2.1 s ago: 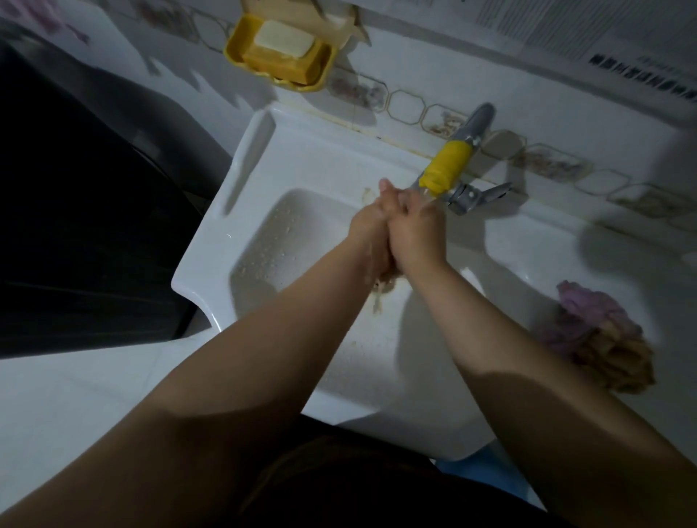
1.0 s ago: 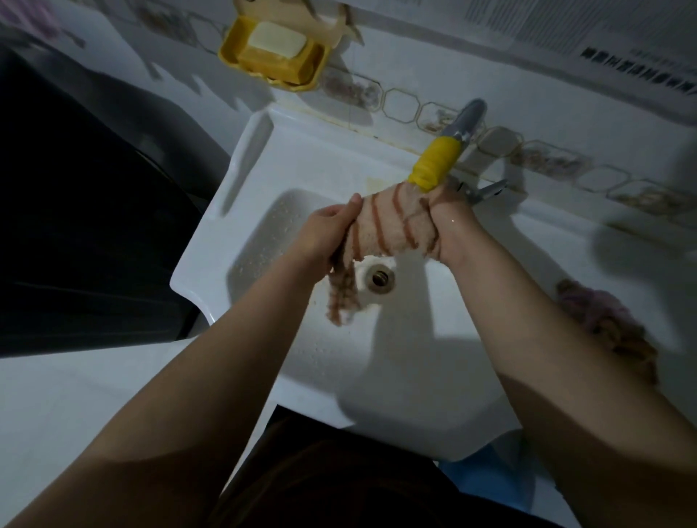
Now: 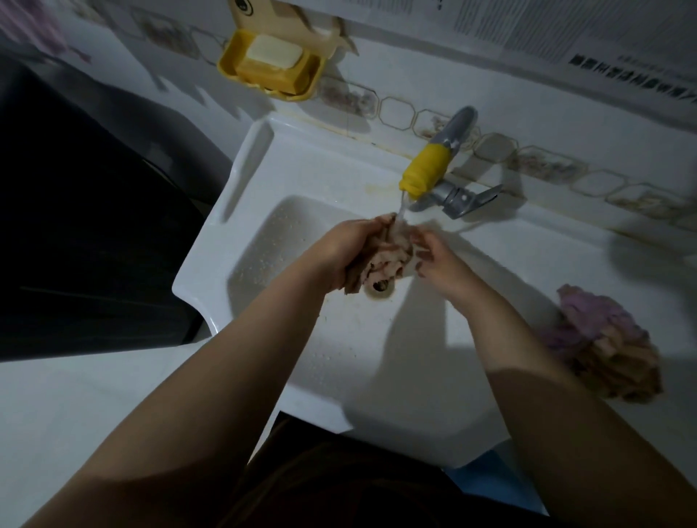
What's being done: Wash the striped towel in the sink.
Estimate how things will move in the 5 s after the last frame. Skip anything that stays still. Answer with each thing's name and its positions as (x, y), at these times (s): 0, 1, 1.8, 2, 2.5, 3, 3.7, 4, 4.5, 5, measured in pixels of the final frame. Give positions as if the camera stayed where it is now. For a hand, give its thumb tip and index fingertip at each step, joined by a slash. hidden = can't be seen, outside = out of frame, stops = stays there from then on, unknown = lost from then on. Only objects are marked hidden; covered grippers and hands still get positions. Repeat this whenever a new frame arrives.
peach striped towel: (387, 257) (379, 283) (374, 241) (370, 231) (381, 263) (397, 270) (369, 236) (383, 238) (392, 272) (376, 277)
left hand: (382, 223)/(397, 239) (382, 220)/(383, 228) (356, 242)/(354, 248) (344, 202)/(349, 205) (378, 209)/(383, 223) (398, 206)/(410, 231) (345, 212)/(347, 237) (363, 209)/(367, 223) (386, 208)/(399, 228) (384, 210)/(393, 232)
right hand: (408, 266)/(396, 240) (378, 207)/(373, 233) (401, 208)/(397, 236) (393, 259)/(391, 257) (377, 206)/(381, 236) (401, 197)/(399, 218) (383, 255)/(390, 236) (427, 210)/(407, 214) (391, 193)/(387, 223) (382, 191)/(378, 221)

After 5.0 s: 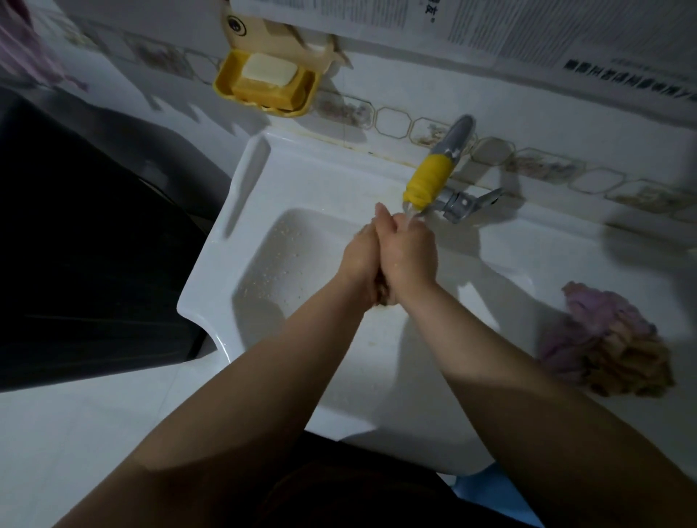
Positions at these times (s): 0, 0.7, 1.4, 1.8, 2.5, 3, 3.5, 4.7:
peach striped towel: (382, 286) (378, 263) (381, 253) (373, 263) (368, 233) (373, 248) (371, 253) (404, 229)
left hand: (386, 219)/(397, 241) (422, 223)/(402, 248) (377, 236)/(400, 254) (363, 271)/(373, 284) (322, 229)/(334, 231) (372, 234)/(378, 247) (368, 249)/(381, 262) (383, 222)/(406, 226)
right hand: (383, 201)/(380, 229) (332, 291)/(360, 248) (358, 234)/(374, 210) (374, 217)/(372, 212) (404, 233)/(398, 220) (350, 246)/(355, 223) (391, 167)/(362, 197) (369, 227)/(384, 209)

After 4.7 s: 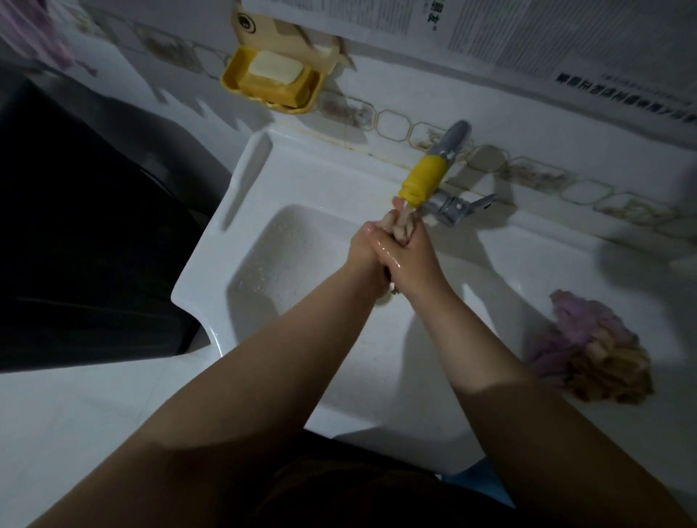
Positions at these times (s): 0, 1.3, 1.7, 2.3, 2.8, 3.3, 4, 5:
peach striped towel: (399, 229) (397, 258) (385, 235) (388, 252) (375, 235) (386, 248) (395, 242) (380, 260)
left hand: (379, 221)/(400, 226) (379, 214)/(396, 234) (361, 253)/(352, 242) (377, 210)/(370, 219) unknown
right hand: (364, 224)/(380, 209) (399, 209)/(370, 229) (404, 221)/(403, 229) (374, 287)/(371, 290) (345, 238)/(352, 210) (403, 198)/(401, 207) (395, 267)/(406, 266) (386, 191)/(384, 199)

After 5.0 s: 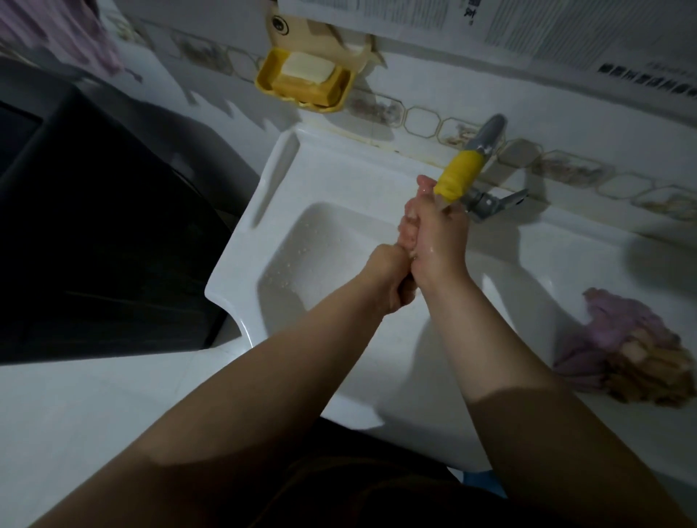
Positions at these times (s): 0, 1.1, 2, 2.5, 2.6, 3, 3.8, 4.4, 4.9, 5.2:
peach striped towel: (411, 256) (418, 227) (407, 225) (416, 252) (417, 253) (441, 249) (366, 265) (336, 273) (345, 338) (388, 300)
left hand: (401, 262)/(412, 263) (423, 209)/(409, 197) (397, 223)/(419, 234) (397, 222)/(422, 248) (409, 211)/(422, 252) (393, 292)/(396, 285) (332, 241)/(361, 294) (330, 305)/(363, 286) (376, 368)/(379, 362) (388, 285)/(412, 261)
right hand: (418, 187)/(416, 195) (406, 248)/(407, 240) (386, 210)/(384, 212) (445, 182)/(436, 198) (471, 171)/(449, 183) (479, 197)/(485, 212) (407, 237)/(404, 225) (361, 286)/(365, 232) (384, 300)/(374, 258) (374, 317)/(375, 320)

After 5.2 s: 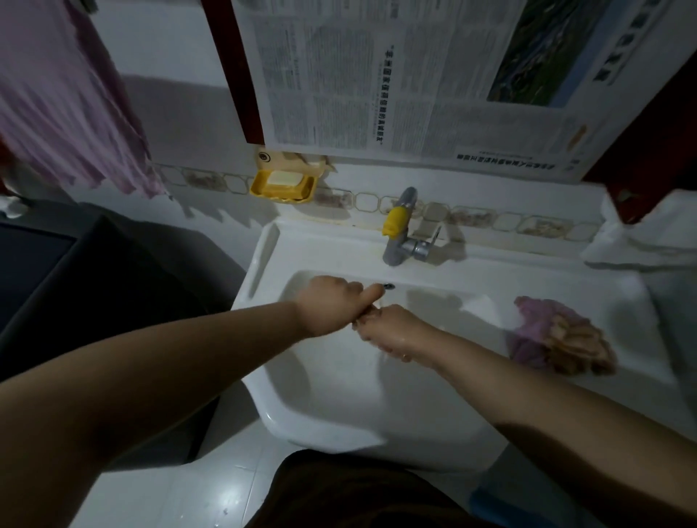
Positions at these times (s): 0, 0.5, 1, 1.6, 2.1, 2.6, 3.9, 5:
peach striped towel: (368, 314) (373, 295) (390, 334) (416, 334) (405, 292) (433, 309) (384, 310) (298, 285)
left hand: (366, 302)/(378, 283) (366, 318)/(359, 318) (393, 356)/(383, 347) (413, 308)/(413, 291) (408, 286)/(394, 307) (445, 298)/(448, 318) (388, 300)/(393, 281) (279, 277)/(281, 254)
right hand: (360, 328)/(362, 330) (388, 330)/(399, 274) (395, 322)/(396, 305) (392, 342)/(408, 332) (405, 320)/(402, 279) (427, 295)/(422, 274) (366, 331)/(371, 330) (307, 234)/(298, 242)

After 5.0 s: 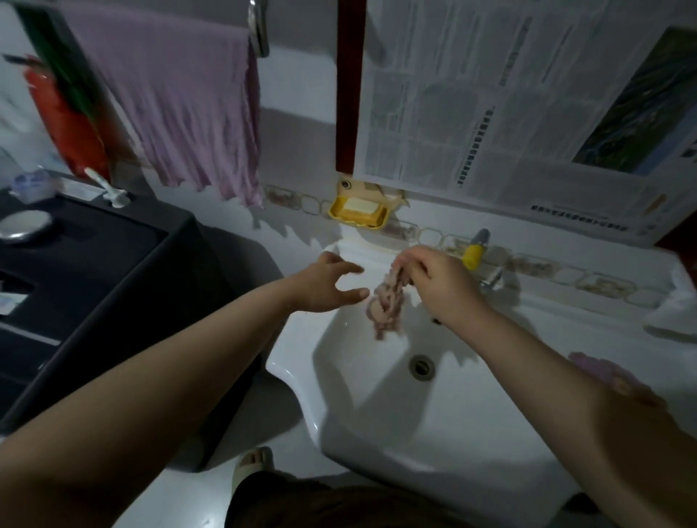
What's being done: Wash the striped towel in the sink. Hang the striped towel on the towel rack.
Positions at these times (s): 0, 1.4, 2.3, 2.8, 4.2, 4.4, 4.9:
peach striped towel: (387, 303) (192, 170) (155, 121) outside (212, 31) (214, 34) (189, 8)
left hand: (368, 293)/(365, 273) (159, 145)/(171, 134) (99, 43)/(118, 74) outside outside outside outside
right hand: (404, 257)/(391, 263) (230, 131)/(212, 103) (189, 114)/(183, 129) outside outside outside outside/(224, 19)

